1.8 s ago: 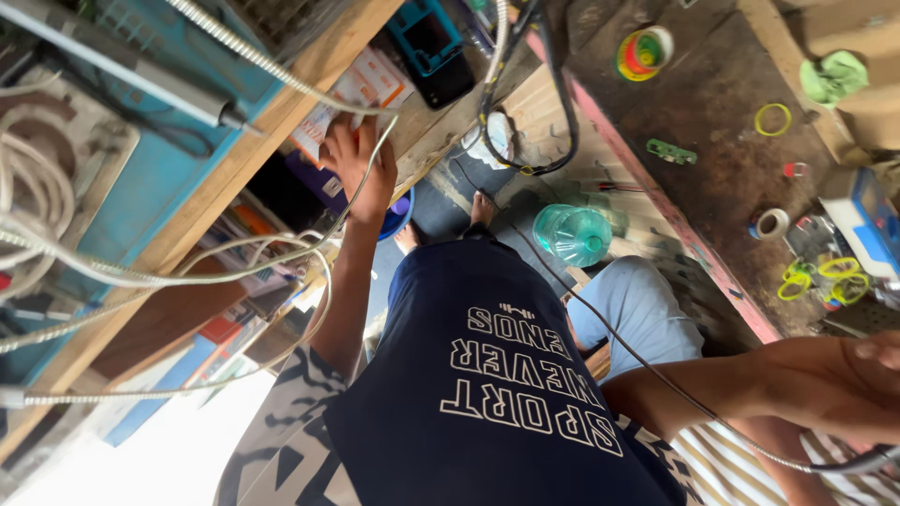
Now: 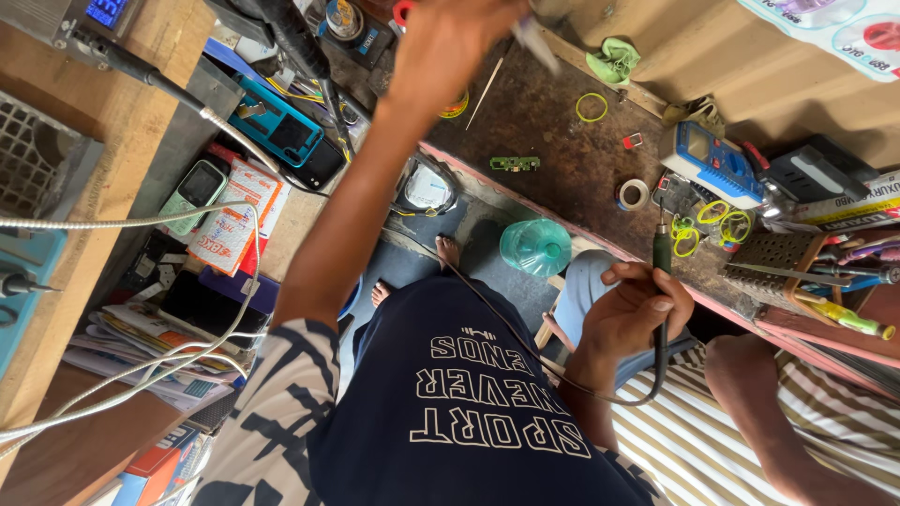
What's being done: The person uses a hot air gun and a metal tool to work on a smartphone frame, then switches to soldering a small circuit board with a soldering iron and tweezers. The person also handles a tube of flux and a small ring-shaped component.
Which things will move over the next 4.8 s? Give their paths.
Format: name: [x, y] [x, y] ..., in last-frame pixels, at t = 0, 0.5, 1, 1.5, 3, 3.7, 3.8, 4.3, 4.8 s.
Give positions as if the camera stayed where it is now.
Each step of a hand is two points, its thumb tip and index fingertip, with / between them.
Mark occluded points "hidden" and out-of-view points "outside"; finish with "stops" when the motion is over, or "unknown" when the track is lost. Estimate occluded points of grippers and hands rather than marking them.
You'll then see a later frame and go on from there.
green-handled soldering iron: [661, 267] [611, 262] [658, 259] [681, 264] [636, 285] stops
purple flux paste syringe: [532, 38] [555, 217] [590, 245] [604, 265] [574, 257] stops
small green circuit board: [515, 164] [515, 164] [516, 165] [517, 164] [534, 190] stops
left hand: [489, 26]/[510, 9] [552, 258]/[560, 243] [506, 174]/[503, 151] [508, 172]/[500, 161] [522, 204]/[525, 186] stops
right hand: [667, 311]/[665, 275] [637, 337]/[617, 275] [674, 304]/[655, 280] [703, 306]/[690, 292] [637, 337]/[624, 316] stops

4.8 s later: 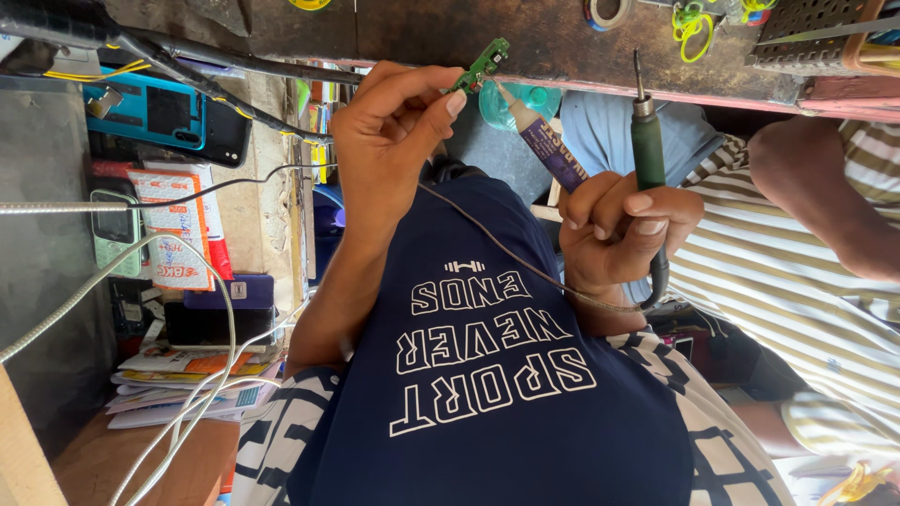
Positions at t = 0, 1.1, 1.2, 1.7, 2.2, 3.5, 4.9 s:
green-handled soldering iron: [648, 155] [656, 144] [658, 144] [656, 143] [659, 142] [598, 40] [770, 196]
purple flux paste syringe: [550, 148] [553, 144] [552, 144] [553, 145] [556, 146] [548, 27] [579, 10]
small green circuit board: [481, 66] [483, 67] [484, 67] [485, 69] [486, 70] [443, 23] [436, 28]
left hand: [457, 102]/[455, 76] [455, 100]/[453, 75] [455, 100]/[453, 74] [457, 102]/[455, 77] [460, 106]/[458, 79] [424, 29]/[420, 19] [775, 46]/[823, 6]
right hand: [660, 226]/[639, 202] [673, 212]/[648, 192] [672, 211]/[648, 191] [671, 210]/[646, 191] [672, 208]/[648, 191] [551, 66]/[562, 50] [711, 192]/[747, 192]

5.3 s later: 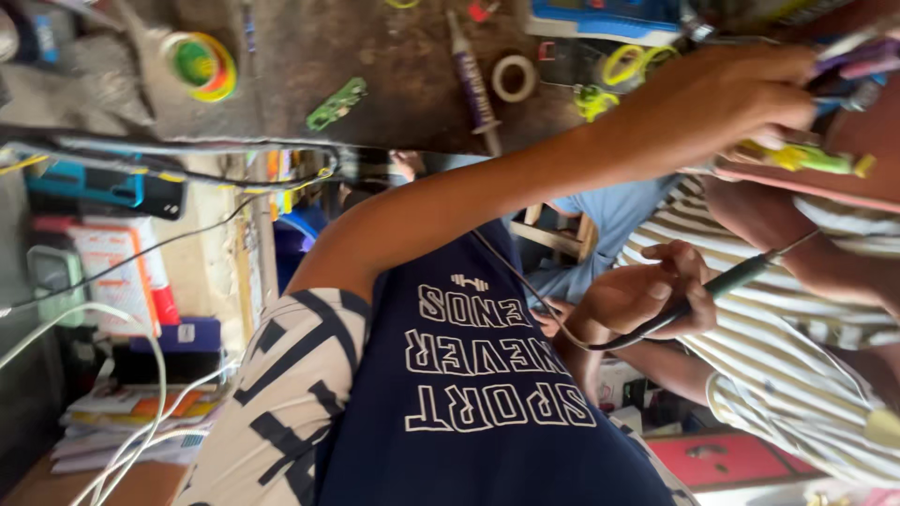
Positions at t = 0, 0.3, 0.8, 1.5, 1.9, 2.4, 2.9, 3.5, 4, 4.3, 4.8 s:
green-handled soldering iron: [724, 284] [714, 246] [439, 170] [399, 153] [400, 152] [391, 148] [391, 146] stops
metal tweezers: hidden [721, 115] [322, 211] [259, 98] [266, 95] [268, 93] [264, 93] [260, 93] [254, 97] [252, 96] hidden
left hand: [793, 129]/[810, 118] [788, 77]/[818, 27] [347, 223]/[333, 184] [305, 94]/[289, 69] [308, 91]/[296, 72] [305, 90]/[297, 76] [302, 86]/[290, 76] [299, 91]/[287, 79] [293, 94]/[283, 81] [292, 94]/[282, 80] [284, 92]/[277, 81]
right hand: [660, 283]/[697, 281] [643, 249]/[689, 245] [391, 217]/[399, 199] [401, 165]/[411, 142] [399, 166]/[406, 147] [391, 164]/[392, 146] [391, 164]/[392, 141] [391, 159]/[393, 137] stops

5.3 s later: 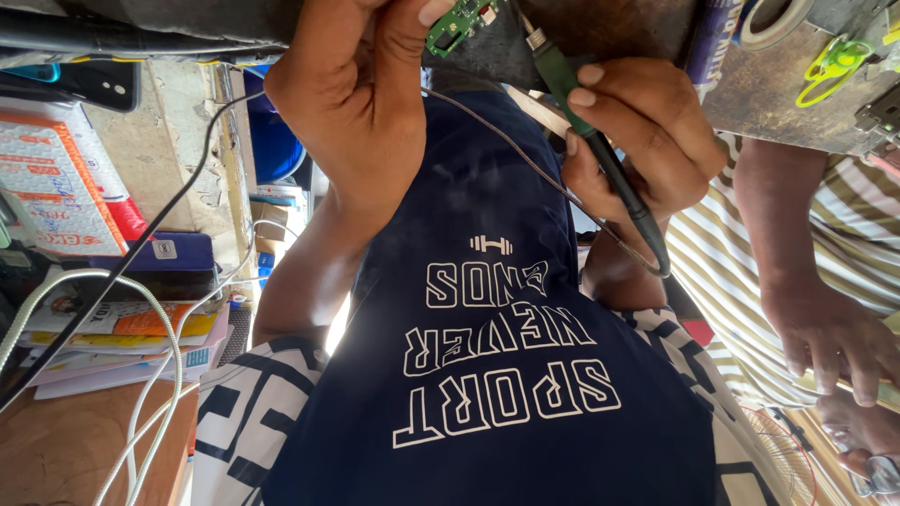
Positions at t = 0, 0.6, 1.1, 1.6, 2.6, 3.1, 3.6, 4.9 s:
green-handled soldering iron: [575, 103] [580, 100] [578, 100] [581, 99] [582, 93] [582, 86] [596, 94] [608, 82]
left hand: outside outside outside outside outside outside outside outside/[404, 9]
right hand: [563, 127]/[582, 97] [568, 131]/[585, 95] [563, 121]/[582, 77] [576, 118]/[593, 85] [576, 111]/[595, 77] [572, 110]/[591, 73] [578, 117]/[608, 82] [590, 115]/[631, 70]

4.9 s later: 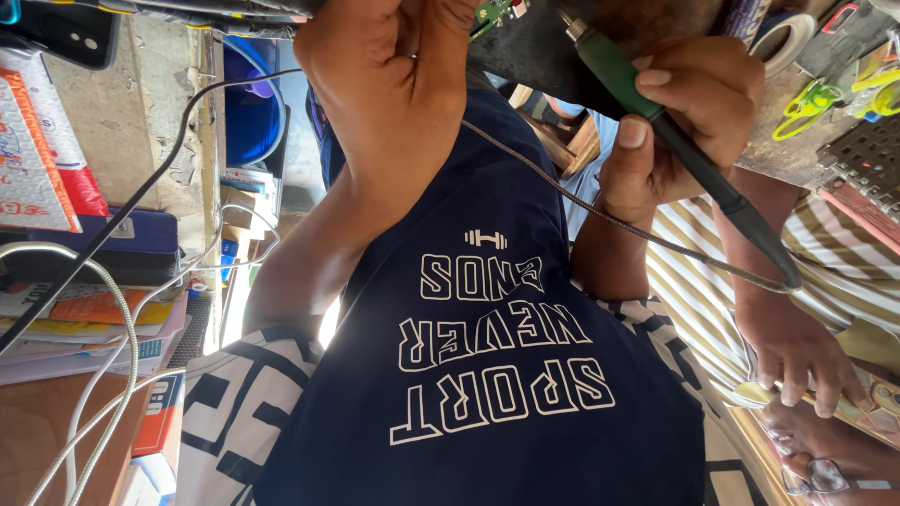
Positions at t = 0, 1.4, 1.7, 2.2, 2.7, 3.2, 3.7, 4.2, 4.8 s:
left hand: outside outside/[437, 28] outside/[446, 19] outside/[433, 33] outside/[434, 34] outside/[428, 35] outside/[453, 6] outside/[452, 17] outside/[440, 21]
right hand: [618, 125]/[655, 86] [618, 117]/[648, 82] [623, 115]/[651, 80] [621, 114]/[653, 80] [626, 113]/[652, 80] [643, 122]/[672, 82] [636, 123]/[664, 84] [624, 111]/[652, 76] [628, 109]/[653, 71]

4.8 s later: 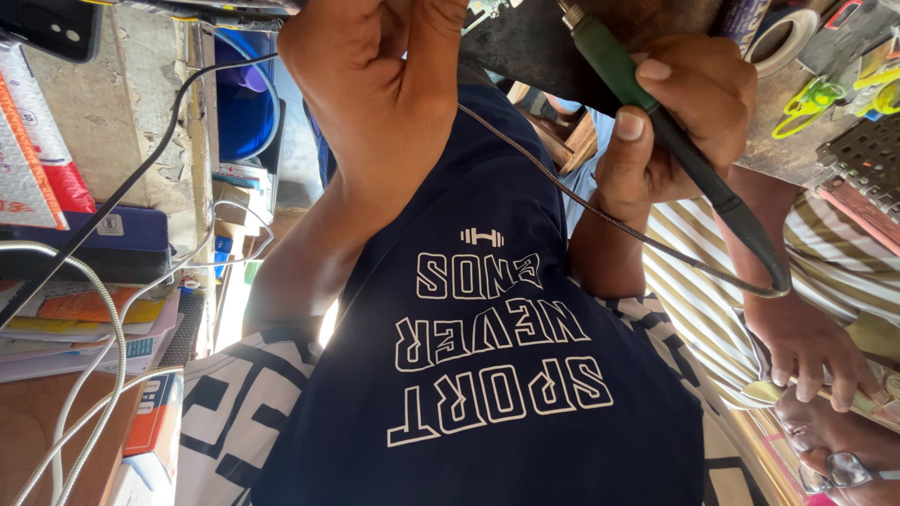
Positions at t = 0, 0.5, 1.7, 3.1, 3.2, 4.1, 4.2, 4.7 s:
green-handled soldering iron: [631, 87] [634, 85] [628, 86] [673, 105] [679, 114] [689, 130] [699, 132] [801, 119]
small green circuit board: [485, 8] [481, 9] [479, 11] outside stops
metal tweezers: hidden hidden hidden [397, 1] [224, 20] outside outside [336, 80]
left hand: outside/[430, 14] outside outside/[429, 13] [361, 9]/outside [338, 33]/[313, 15] outside outside [410, 79]/[390, 41]
right hand: [624, 107]/[651, 68] [629, 105]/[653, 68] [621, 108]/[647, 72] [670, 142]/[704, 89] [680, 145]/[717, 100] [687, 161]/[717, 126] [688, 167]/[725, 132] [853, 144]/[824, 123]

